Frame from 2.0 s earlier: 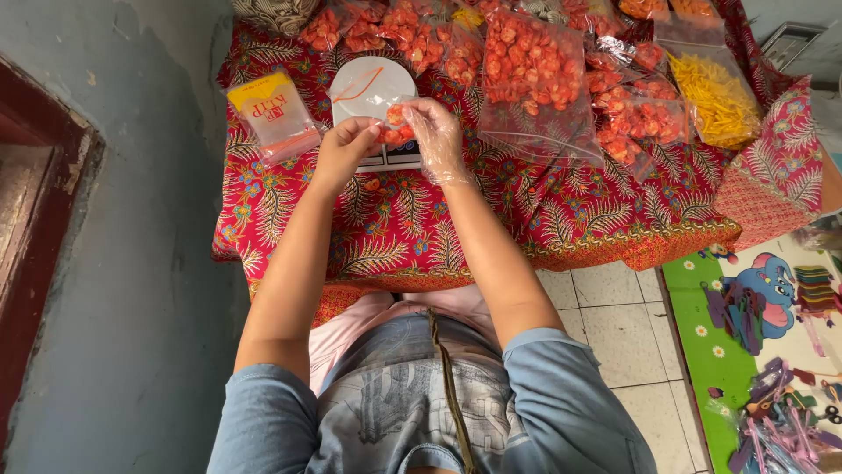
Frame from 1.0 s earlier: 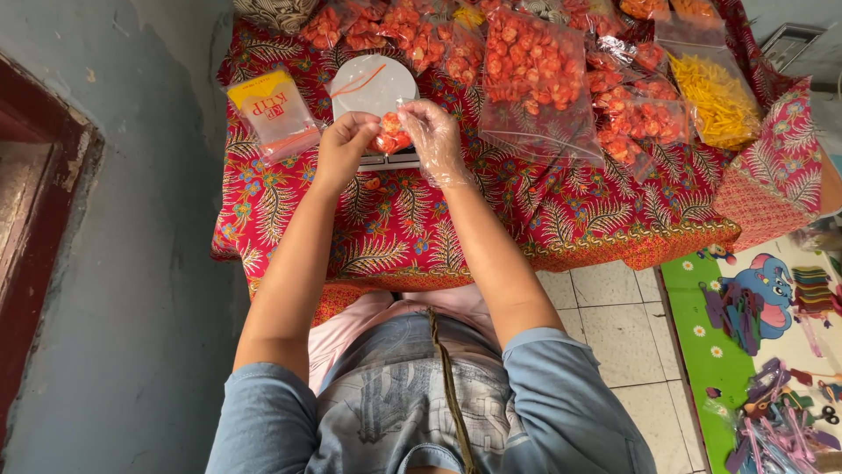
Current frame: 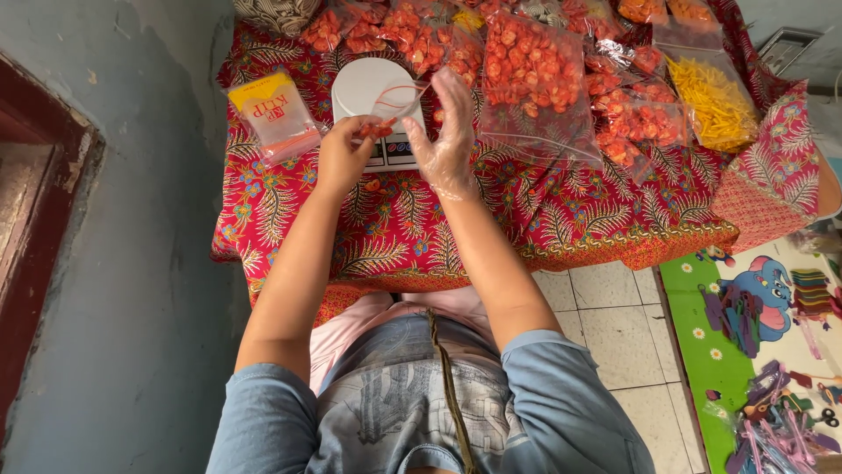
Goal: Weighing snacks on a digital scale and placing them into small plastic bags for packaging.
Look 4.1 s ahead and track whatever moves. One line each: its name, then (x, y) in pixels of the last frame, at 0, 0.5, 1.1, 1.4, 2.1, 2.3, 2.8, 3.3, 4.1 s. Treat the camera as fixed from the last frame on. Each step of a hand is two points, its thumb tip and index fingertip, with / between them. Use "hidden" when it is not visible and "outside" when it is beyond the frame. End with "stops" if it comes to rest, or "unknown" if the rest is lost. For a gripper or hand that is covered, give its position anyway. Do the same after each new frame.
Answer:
small clear zip bag with red seal: (388, 113) (394, 118) (375, 99) stops
right hand: (405, 111)/(436, 76) (403, 118)/(412, 109) (484, 156)/(490, 140) (532, 159)/(531, 187) (532, 169)/(514, 156) (515, 168)/(521, 148) (516, 107)/(518, 88) (504, 109)/(511, 102) (507, 113)/(508, 107)

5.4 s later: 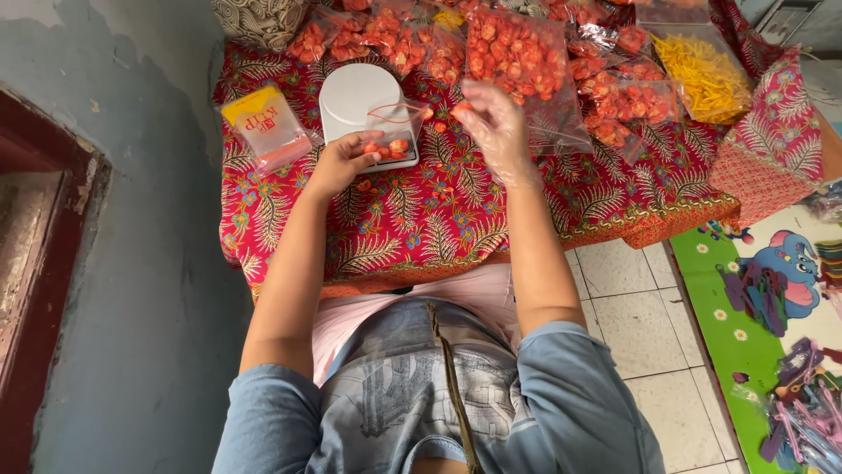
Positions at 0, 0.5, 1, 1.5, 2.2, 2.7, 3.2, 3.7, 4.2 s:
small clear zip bag with red seal: (393, 134) (385, 134) (385, 131) (344, 93) (347, 92) (348, 94) (352, 98) (368, 107) (384, 126)
handful of orange-red snack pieces: (462, 109) (388, 98) hidden hidden hidden hidden hidden hidden hidden
handful of orange-red snack pieces: hidden hidden hidden hidden hidden hidden (495, 101) (490, 130) (392, 84)
left hand: (377, 160)/(381, 134) (375, 158)/(380, 134) (375, 156)/(381, 132) (347, 125)/(344, 110) (348, 126)/(348, 111) (348, 128)/(348, 113) (351, 130)/(351, 115) (366, 134)/(366, 117) (371, 151)/(379, 131)
right hand: (456, 115)/(464, 91) (399, 99)/(385, 79) (395, 98)/(388, 80) (492, 155)/(498, 156) (489, 112)/(495, 91) (482, 101)/(484, 98) (495, 97)/(492, 100) (498, 126)/(492, 127) (395, 82)/(395, 80)

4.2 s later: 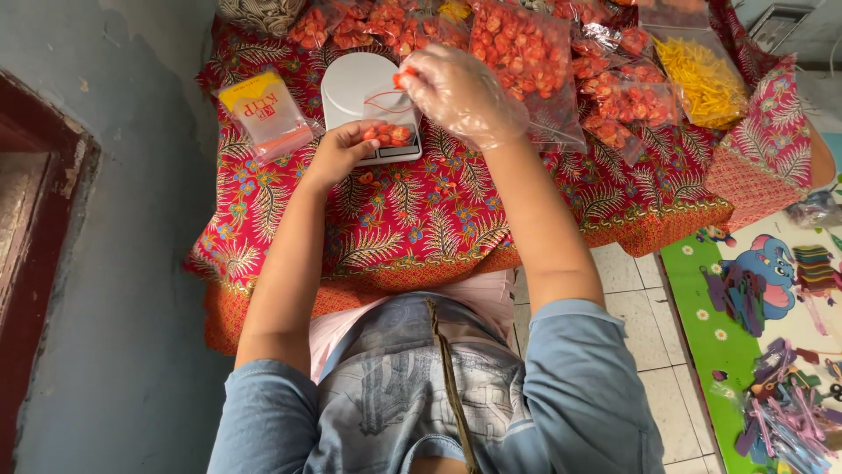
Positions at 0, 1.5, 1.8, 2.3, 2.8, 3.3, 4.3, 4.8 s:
small clear zip bag with red seal: (388, 120) (338, 88) (334, 82) (340, 84) (338, 85) (336, 87) (358, 101) (363, 104)
handful of orange-red snack pieces: hidden hidden hidden hidden hidden hidden (495, 113) (508, 136)
left hand: (373, 145)/(383, 125) (354, 124)/(351, 103) (350, 117)/(344, 98) (355, 121)/(350, 108) (352, 122)/(351, 110) (350, 122)/(350, 111) (365, 129)/(365, 107) (365, 134)/(367, 109)
right hand: (406, 75)/(405, 74) (453, 161)/(466, 139) (505, 145)/(502, 147) (498, 98)/(499, 86) (510, 95)/(496, 85) (480, 105)/(493, 92) (488, 110)/(493, 104) (503, 136)/(509, 130)

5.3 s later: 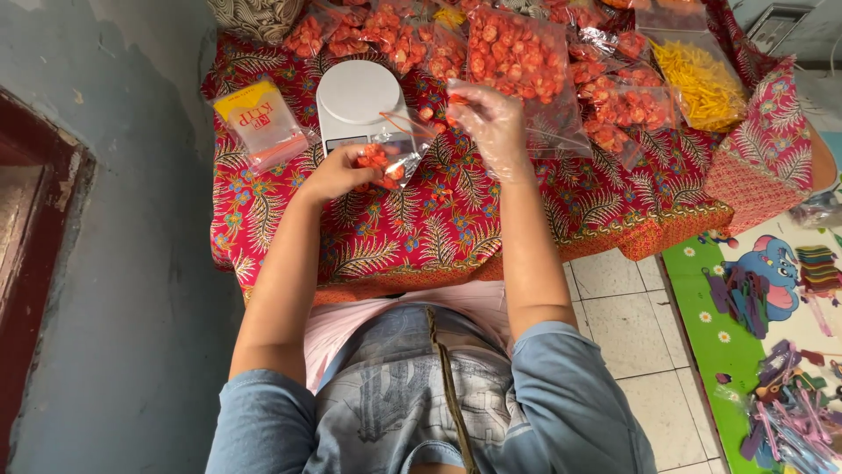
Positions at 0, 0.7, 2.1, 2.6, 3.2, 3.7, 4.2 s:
small clear zip bag with red seal: (395, 150) (397, 154) (396, 150) (360, 114) stops
handful of orange-red snack pieces: (455, 108) (423, 114) hidden hidden hidden hidden hidden
left hand: (375, 178)/(395, 153) (380, 184)/(396, 161) (382, 179)/(399, 152) (370, 145)/(368, 127) (367, 144)/(366, 123) stops
right hand: (451, 110)/(453, 88) (421, 116)/(415, 108) (425, 114)/(419, 110) (491, 154)/(489, 142) (513, 149)/(520, 123) (471, 99)/(487, 69) (486, 97)/(507, 70)

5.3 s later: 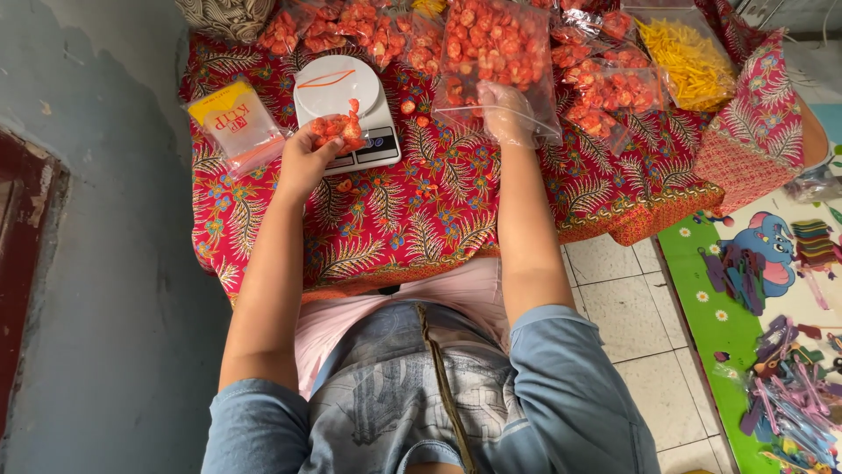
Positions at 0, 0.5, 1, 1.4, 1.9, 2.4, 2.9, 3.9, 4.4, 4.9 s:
small clear zip bag with red seal: (333, 113) (333, 113) (331, 112) (332, 113) (333, 112) (333, 113) (332, 113) (360, 129) (367, 144) (368, 143)
handful of orange-red snack pieces: hidden hidden hidden hidden hidden hidden hidden (484, 133) (392, 110) (382, 106)
left hand: (338, 143)/(340, 121) (338, 142)/(339, 121) (338, 141)/(338, 120) (337, 142)/(338, 121) (339, 142)/(340, 121) (339, 143)/(341, 123) (339, 143)/(340, 121) (356, 153)/(362, 135) (364, 161)/(370, 150) (361, 162)/(366, 148)
right hand: (485, 89)/(482, 85) (482, 115)/(475, 87) (496, 102)/(486, 91) (478, 116)/(472, 87) (470, 109)/(468, 99) (466, 109)/(465, 98) (478, 104)/(482, 93) (495, 142)/(491, 136) (401, 121)/(398, 112) (391, 118)/(393, 111)

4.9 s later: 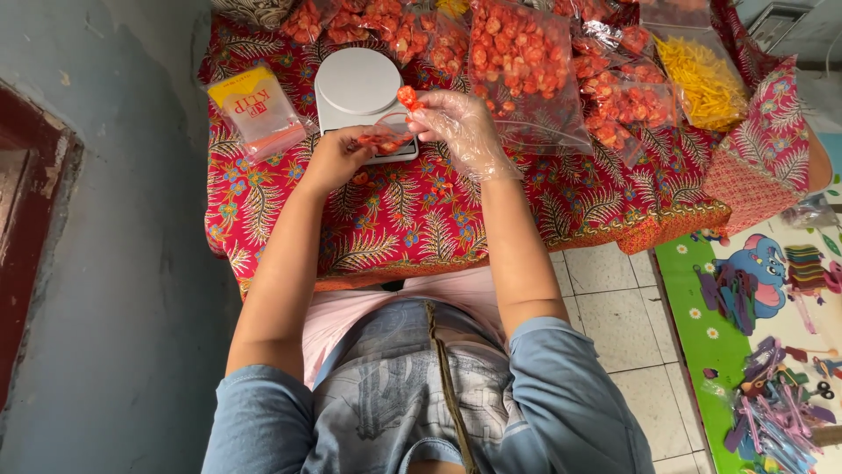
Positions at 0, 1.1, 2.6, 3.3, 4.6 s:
small clear zip bag with red seal: (387, 134) (392, 136) (393, 138) (362, 104) (352, 96)
handful of orange-red snack pieces: (408, 97) (412, 116) (409, 118) hidden hidden
left hand: (378, 153)/(384, 140) (379, 156)/(390, 143) (379, 162)/(397, 139) (365, 131)/(368, 122) (359, 116)/(357, 116)
right hand: (416, 111)/(417, 104) (413, 118)/(408, 112) (421, 107)/(412, 103) (444, 102)/(436, 83) (490, 102)/(496, 97)

